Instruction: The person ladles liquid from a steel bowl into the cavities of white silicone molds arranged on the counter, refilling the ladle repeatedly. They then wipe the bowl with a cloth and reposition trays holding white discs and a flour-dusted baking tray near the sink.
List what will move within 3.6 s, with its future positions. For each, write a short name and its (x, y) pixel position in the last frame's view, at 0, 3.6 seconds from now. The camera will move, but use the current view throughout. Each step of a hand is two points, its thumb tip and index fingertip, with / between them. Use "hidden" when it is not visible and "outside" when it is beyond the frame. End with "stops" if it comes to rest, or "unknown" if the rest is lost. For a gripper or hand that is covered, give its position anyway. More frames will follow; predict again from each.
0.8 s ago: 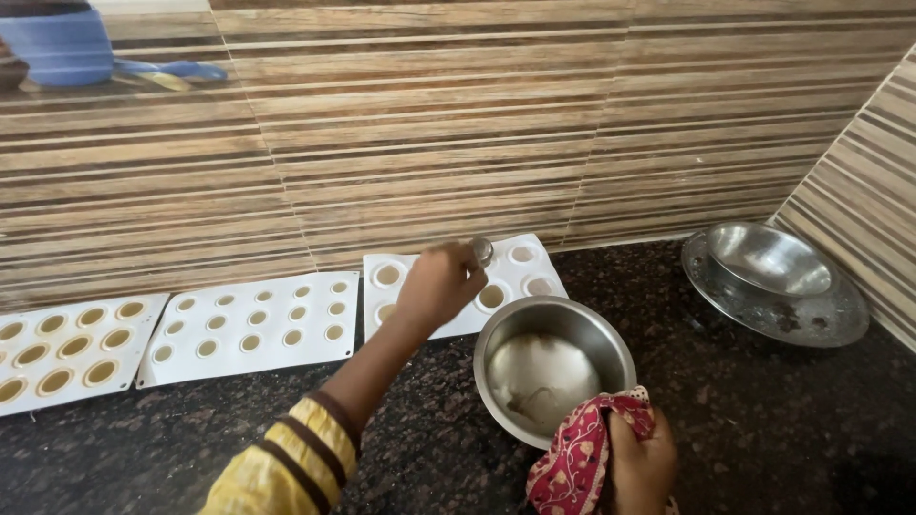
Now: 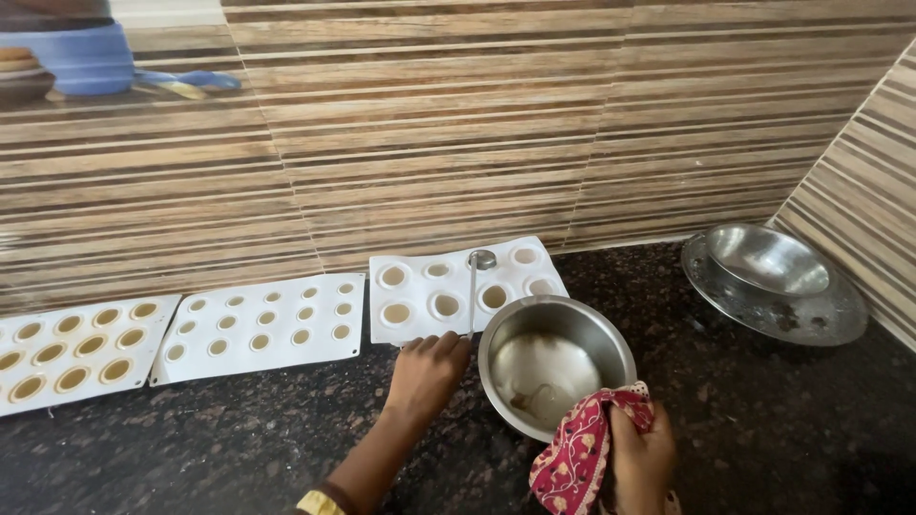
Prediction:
small steel ladle: (474, 292) (402, 447)
deep steel pot with flat rim: (555, 368) (540, 349)
pink and navy floral cloth: (584, 448) (631, 426)
left hand: (454, 357)/(465, 343) (229, 420)/(263, 466)
right hand: (617, 407)/(618, 404) (597, 343)/(617, 359)

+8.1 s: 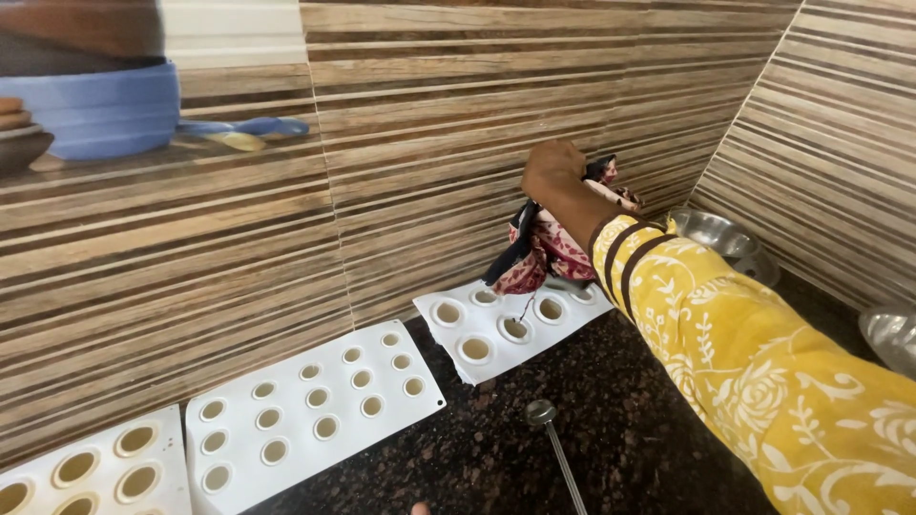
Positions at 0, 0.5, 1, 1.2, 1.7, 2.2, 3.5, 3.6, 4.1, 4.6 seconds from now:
small steel ladle: (560, 456) (560, 456) (560, 456) (560, 456) (560, 456) (560, 456) (705, 440) (801, 422) outside outside
deep steel pot with flat rim: (561, 229) (562, 238) (679, 314) (687, 334) (723, 340) stops
pink and navy floral cloth: (555, 240) (628, 263) (743, 381) (735, 405) (769, 411) (820, 460) outside outside outside outside
right hand: (538, 181)/(546, 172) (593, 192)/(618, 184) (725, 297)/(733, 301) (728, 328)/(729, 331) (831, 357)/(813, 351) (813, 397)/(818, 407) (760, 470)/(749, 451) (853, 455)/(846, 444) outside outside

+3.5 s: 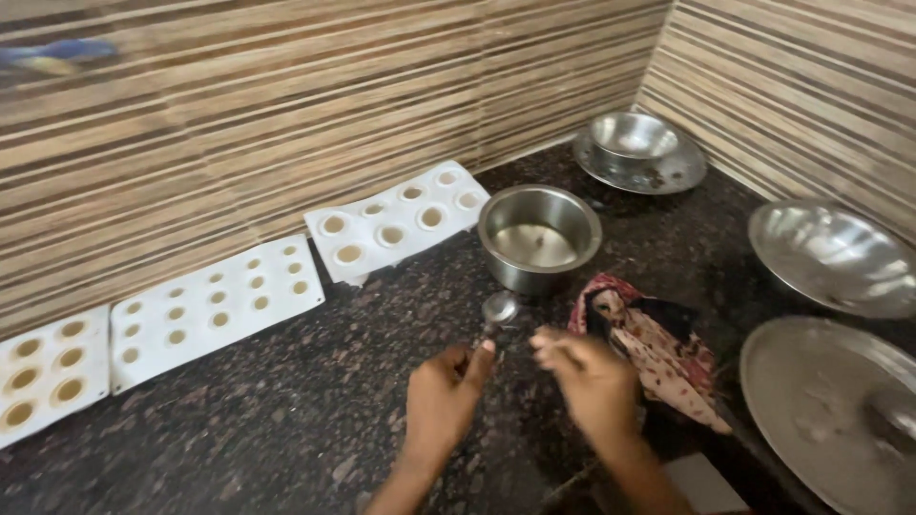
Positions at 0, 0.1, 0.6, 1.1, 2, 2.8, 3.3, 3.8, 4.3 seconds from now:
small steel ladle: (524, 325) (601, 306) (845, 372) (859, 393) (859, 393) (859, 393) hidden hidden hidden
deep steel pot with flat rim: (538, 237) (538, 237) (538, 237) (538, 237) (538, 235) (534, 236) (526, 245) (386, 384) (137, 505)
pink and navy floral cloth: (647, 343) (647, 343) (647, 343) (661, 339) (519, 330) (509, 332) (526, 340) (402, 488) outside
left hand: (488, 345)/(482, 369) (491, 337)/(485, 364) (561, 319)/(555, 326) (588, 336)/(572, 329) (483, 239)/(481, 233) (482, 242)/(441, 253) (484, 249)/(469, 258) (324, 418)/(325, 414) outside
right hand: (553, 347)/(549, 332) (631, 331)/(630, 322) (863, 422)/(875, 419) (764, 360)/(778, 348) (593, 217)/(594, 226) (594, 214)/(591, 213) (616, 199)/(642, 161) (498, 266)/(517, 218) (243, 387)/(255, 305)

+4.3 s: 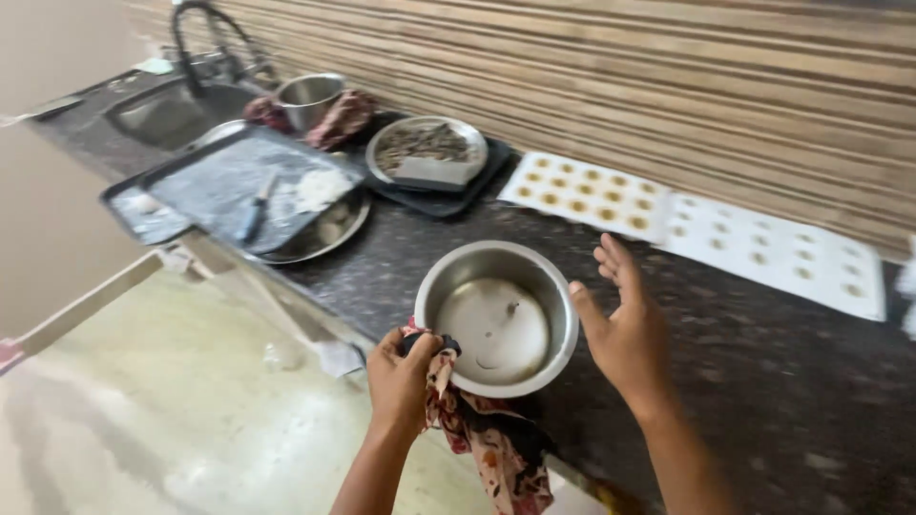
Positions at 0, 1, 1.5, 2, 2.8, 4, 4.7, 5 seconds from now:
deep steel pot with flat rim: (495, 319) (323, 372) (245, 314) stops
pink and navy floral cloth: (479, 428) (243, 429) (190, 422) stops
blue-handled knife: (258, 207) (258, 207) (258, 207) (109, 304) (182, 297) hidden hidden (91, 376)
black textured tray dusted with white: (249, 187) (249, 187) (249, 187) (43, 284) outside (32, 305) (28, 267) (36, 266)
pile of chopped white pieces: (321, 189) (321, 189) (321, 189) (321, 189) outside (230, 316) (242, 298) (220, 296)
left hand: (433, 335)/(435, 332) (241, 371)/(255, 358) (173, 402)/(186, 385) (44, 350)/(40, 353) outside outside outside (2, 312)/outside
right hand: (573, 288)/(609, 238) (333, 284)/(375, 238) (168, 308)/(193, 271) (94, 352)/(118, 317) (180, 304)/(194, 293) (178, 257)/(204, 252) (234, 289)/(249, 273) (206, 275)/(225, 262)

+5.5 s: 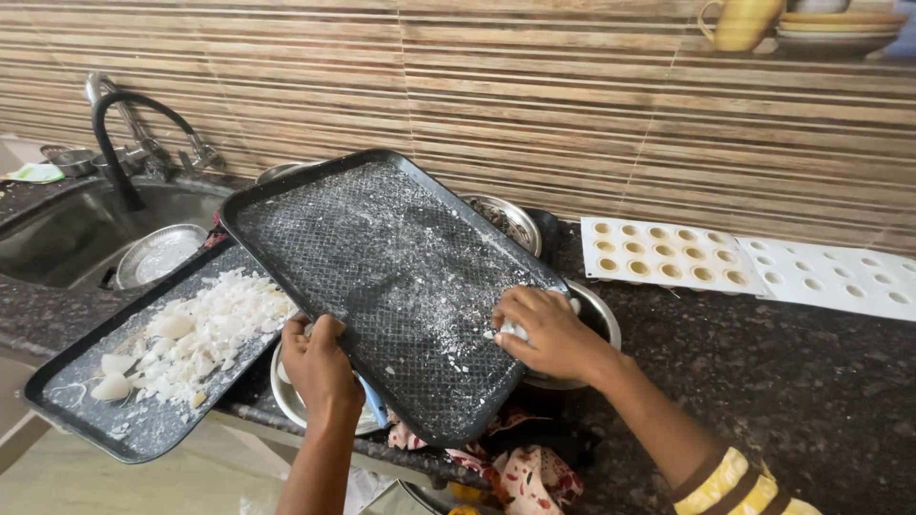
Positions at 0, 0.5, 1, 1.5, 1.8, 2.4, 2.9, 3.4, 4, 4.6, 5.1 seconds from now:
black textured tray dusted with white: (395, 290) (391, 289) (380, 287) (388, 286) (380, 292) (373, 279) (379, 276) (397, 276) (400, 287) (440, 243) (431, 216)
pile of chopped white pieces: (512, 330) (549, 328) (559, 360) stops
left hand: (337, 325)/(325, 311) (327, 317)/(319, 304) (320, 315)/(313, 302) (328, 315)/(317, 299) (322, 316)/(312, 300) (322, 312)/(311, 298) (323, 312)/(311, 297) (340, 319)/(324, 300) (347, 340)/(327, 321) (399, 300)/(376, 275) (400, 275)/(379, 247)
right hand: (497, 341)/(498, 327) (526, 303)/(529, 299) (529, 321)/(536, 321) (478, 331)/(475, 324) (514, 339)/(516, 339) (547, 318)/(541, 322) (546, 309)/(548, 308) (568, 318)/(560, 311) (571, 308)/(535, 302) (518, 300)/(474, 263) (511, 285)/(478, 255)

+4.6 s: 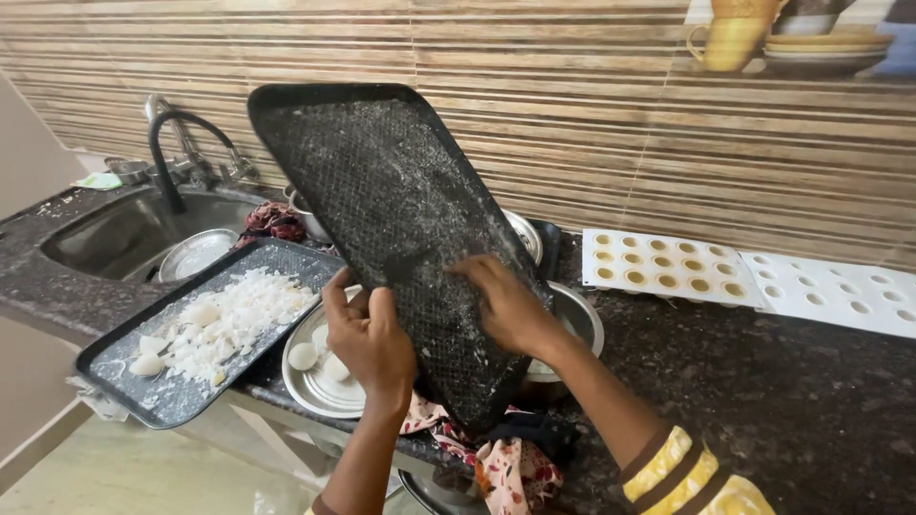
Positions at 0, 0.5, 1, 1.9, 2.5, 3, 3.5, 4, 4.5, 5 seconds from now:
black textured tray dusted with white: (405, 239) (400, 216) (449, 203) (520, 204) (513, 157) (490, 157) (438, 157) (398, 164) (403, 194) (389, 237)
left hand: (373, 290)/(356, 268) (375, 268)/(359, 243) (403, 174)/(390, 159) (503, 150)/(498, 151) (462, 146)/(463, 115) (423, 139)/(419, 104) (364, 149)/(361, 127) (323, 157)/(322, 137) (311, 186)/(313, 161) (324, 279)/(312, 258)
right hand: (491, 299)/(450, 263) (486, 286)/(455, 257) (517, 284)/(511, 244) (550, 289)/(549, 245) (536, 286)/(528, 245) (542, 323)/(528, 308) (501, 324)/(483, 301) (497, 345)/(489, 322) (502, 349)/(492, 303) (540, 381)/(567, 348)

